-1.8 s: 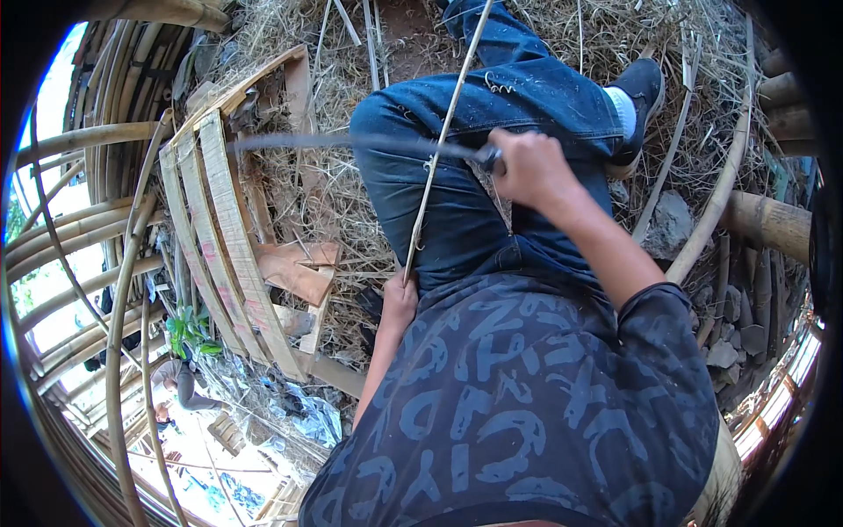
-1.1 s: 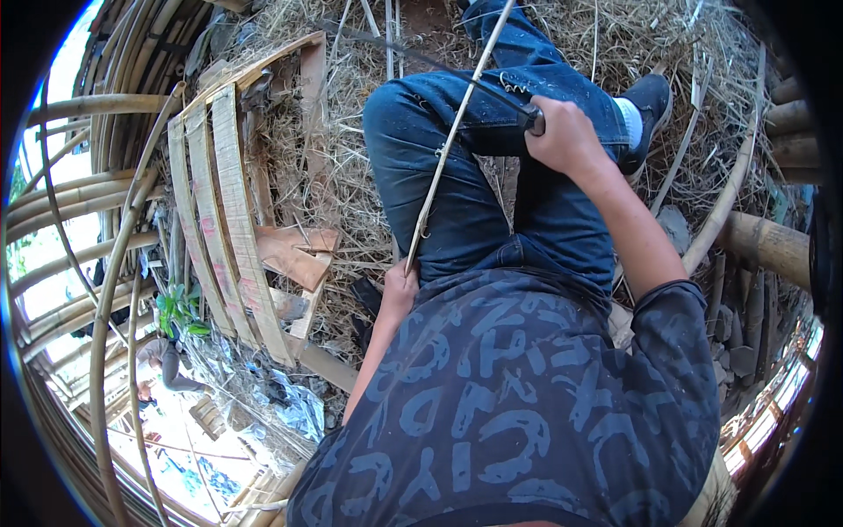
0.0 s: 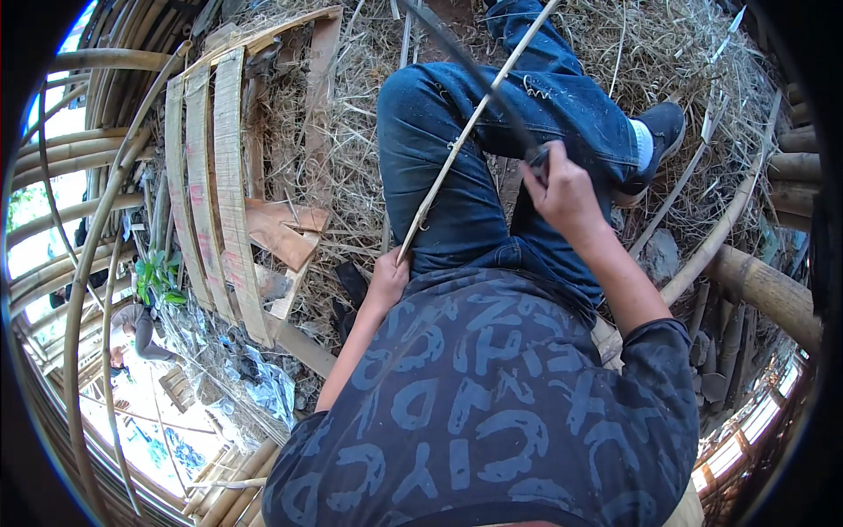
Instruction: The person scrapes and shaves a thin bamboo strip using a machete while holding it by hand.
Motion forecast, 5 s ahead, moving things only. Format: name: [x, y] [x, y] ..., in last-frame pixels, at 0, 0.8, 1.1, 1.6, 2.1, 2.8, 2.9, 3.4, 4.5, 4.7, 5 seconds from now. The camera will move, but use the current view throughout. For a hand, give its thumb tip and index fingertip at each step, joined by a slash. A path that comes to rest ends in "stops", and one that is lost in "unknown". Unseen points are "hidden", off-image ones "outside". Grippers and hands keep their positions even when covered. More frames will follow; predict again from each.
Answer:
machete with dark blade: [477, 74] [477, 92] [409, 109] [410, 108] [410, 118] [474, 99] [485, 81] [495, 75] [419, 131] [413, 138] [423, 130]
thin bamboo strip: [469, 126] [451, 138] [446, 131] [444, 131] [448, 133] [443, 140] [449, 136] [453, 136] [452, 134] [442, 142] [446, 136]
right hand: [521, 169]/[543, 162] [526, 146]/[548, 134] [500, 182]/[519, 168] [504, 184]/[522, 165] [508, 189]/[526, 171] [522, 160]/[541, 145] [521, 159]/[542, 148] [526, 149]/[549, 141] [506, 198]/[520, 173] [518, 185]/[533, 165] [506, 197]/[521, 174]

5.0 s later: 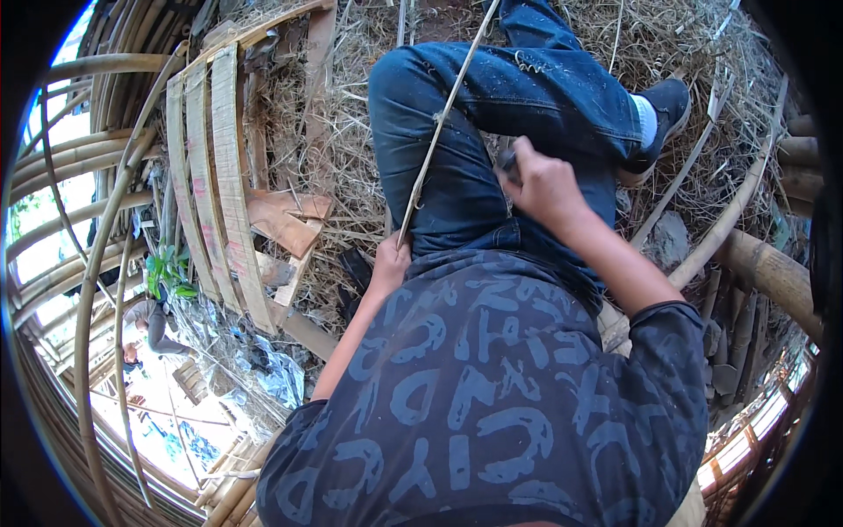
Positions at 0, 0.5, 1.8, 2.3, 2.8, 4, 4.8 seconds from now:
machete with dark blade: [415, 112] [484, 47] [477, 61] [468, 51] [510, 62] [520, 62] [575, 20]
thin bamboo strip: [443, 119] [448, 118] [455, 111] [459, 115] [458, 115] [463, 103] [514, 93]
right hand: [503, 176]/[517, 152] [519, 122]/[541, 111] [460, 163]/[493, 151] [451, 136]/[468, 132] [483, 147]/[495, 143] [527, 167]/[538, 162] [557, 90]/[578, 106]

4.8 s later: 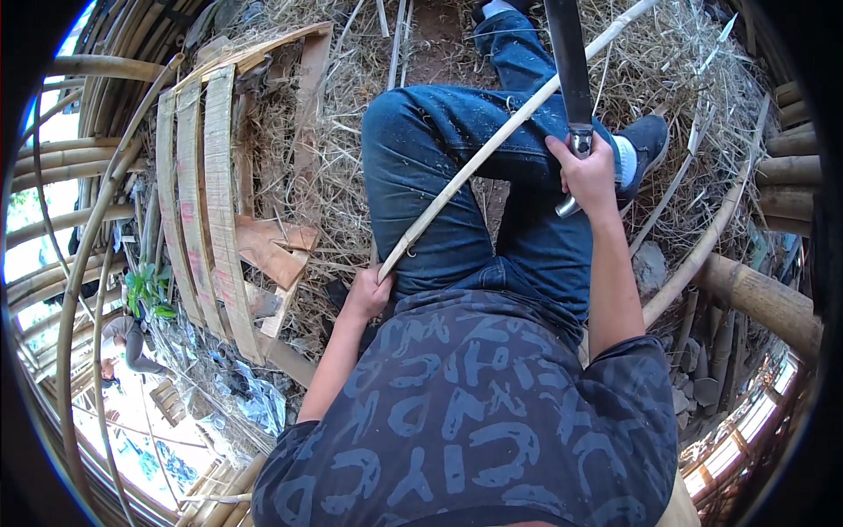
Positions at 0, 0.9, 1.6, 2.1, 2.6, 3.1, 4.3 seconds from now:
machete with dark blade: [572, 69] [577, 78] [549, 77] [547, 83] [536, 98] [495, 104] [518, 95]
thin bamboo strip: [503, 133] [525, 128] [496, 132] [489, 129] [481, 125] [477, 122] [490, 133]
right hand: [549, 137]/[567, 152] [572, 151]/[582, 153] [571, 161]/[575, 146] [559, 169]/[569, 143] [563, 194]/[563, 170] [543, 200]/[545, 182] [552, 184]/[555, 165]

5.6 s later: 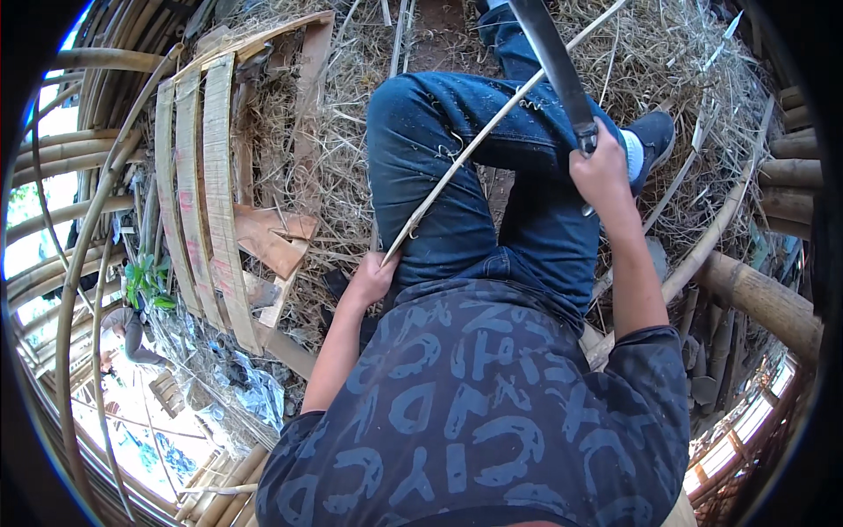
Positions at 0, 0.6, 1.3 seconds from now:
machete with dark blade: [558, 66] [488, 80] [541, 68]
right hand: [577, 151]/[578, 128] [548, 160]/[550, 141] [565, 141]/[571, 116]

